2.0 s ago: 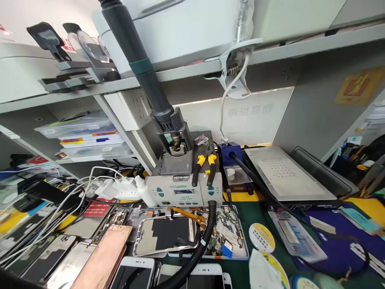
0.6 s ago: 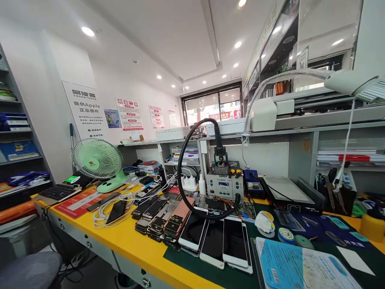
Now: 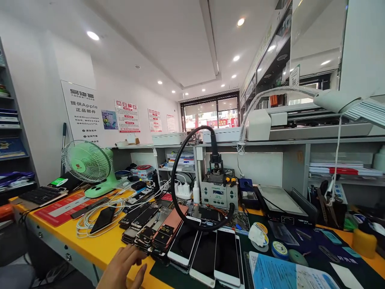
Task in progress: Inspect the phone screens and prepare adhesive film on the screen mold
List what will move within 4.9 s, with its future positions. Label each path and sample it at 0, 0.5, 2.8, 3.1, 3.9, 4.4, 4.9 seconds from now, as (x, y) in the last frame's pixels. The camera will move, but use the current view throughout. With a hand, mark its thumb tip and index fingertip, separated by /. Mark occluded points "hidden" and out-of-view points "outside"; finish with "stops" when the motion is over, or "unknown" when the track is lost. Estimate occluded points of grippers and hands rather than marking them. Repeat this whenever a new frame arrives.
copper-backed phone screen: (170, 228) (171, 226) (258, 233) (278, 242) (280, 252) (271, 244) (276, 244)

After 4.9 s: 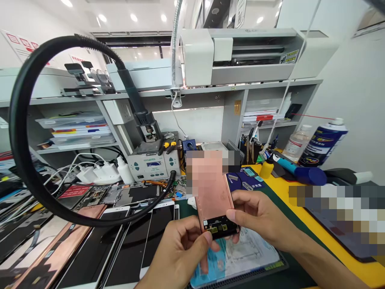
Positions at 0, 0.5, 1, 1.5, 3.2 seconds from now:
copper-backed phone screen: (213, 197) (212, 198) (212, 194) outside outside
left hand: (217, 231)/(218, 241) (217, 230)/(218, 242) (212, 228)/(211, 240) outside outside
right hand: (227, 215)/(224, 218) (226, 218)/(222, 219) (228, 210)/(218, 209) (230, 205)/(219, 207) (227, 201)/(216, 196)

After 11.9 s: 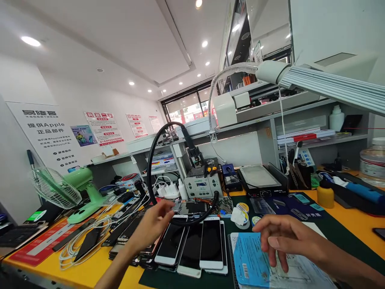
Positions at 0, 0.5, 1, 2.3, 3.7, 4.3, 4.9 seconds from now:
phone screen with black and silver backing: (194, 207) (197, 207) hidden (245, 226) (242, 205) (251, 195) (271, 189)
dark glossy screen panel: hidden hidden hidden (242, 230) (238, 215) (237, 207) (243, 211)
left hand: (170, 210)/(169, 207) (188, 202)/(186, 202) unknown
right hand: (269, 236)/(256, 235) (270, 229)/(259, 227) (270, 229)/(260, 227) (265, 224)/(257, 226) (255, 215)/(258, 221) (263, 201)/(262, 205) (279, 200)/(266, 202)

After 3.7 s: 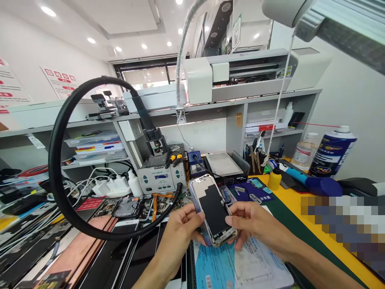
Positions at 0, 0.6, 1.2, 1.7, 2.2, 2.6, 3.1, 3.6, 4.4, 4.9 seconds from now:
phone screen with black and silver backing: (212, 209) (222, 192) (245, 184) (240, 190) (243, 185) (245, 191) (243, 191) (233, 203) (213, 221) (190, 223)
dark glossy screen panel: (205, 218) (204, 208) (212, 213) (201, 206) (184, 216) (177, 213) (175, 211) (176, 213) (189, 227) (172, 228)
left hand: (207, 210)/(213, 208) (204, 206)/(209, 203) (207, 209)/(212, 209) (197, 205)/(200, 204) (187, 206)/(189, 215) (177, 192)/(193, 215) (172, 191)/(198, 207) (173, 196)/(205, 205) (195, 204)/(206, 196) (176, 196)/(190, 189)
right hand: (225, 218)/(227, 222) (235, 197)/(232, 201) (252, 196)/(237, 197) (248, 196)/(234, 194) (247, 201)/(235, 204) (247, 200)/(234, 206) (249, 200)/(234, 204) (237, 202)/(231, 201) (224, 213)/(214, 219) (225, 204)/(219, 208)

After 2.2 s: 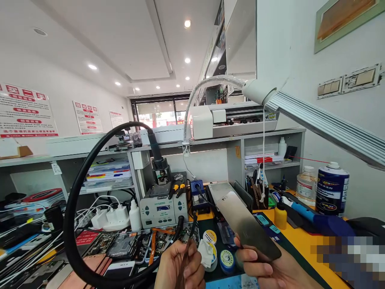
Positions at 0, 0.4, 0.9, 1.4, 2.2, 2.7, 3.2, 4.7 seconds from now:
phone screen with black and silver backing: (244, 221) (247, 228) (244, 228) (234, 241) (215, 260) (193, 257) (144, 233) (161, 251)
dark glossy screen panel: (186, 255) (180, 252) (178, 249) (179, 252) (192, 271) (174, 270) (125, 247) (142, 267)
left hand: (190, 243)/(192, 255) (180, 227)/(196, 255) (175, 226)/(201, 245) (177, 230)/(208, 243) (198, 242)/(209, 232) (180, 230)/(193, 224) (128, 223)/(138, 208) (148, 225)/(168, 218)
right hand: (250, 241)/(238, 243) (250, 239)/(237, 246) (252, 239)/(237, 244) (240, 241)/(234, 239) (227, 254)/(218, 261) (229, 243)/(222, 248) (230, 245)/(224, 244) (174, 268)/(176, 262)

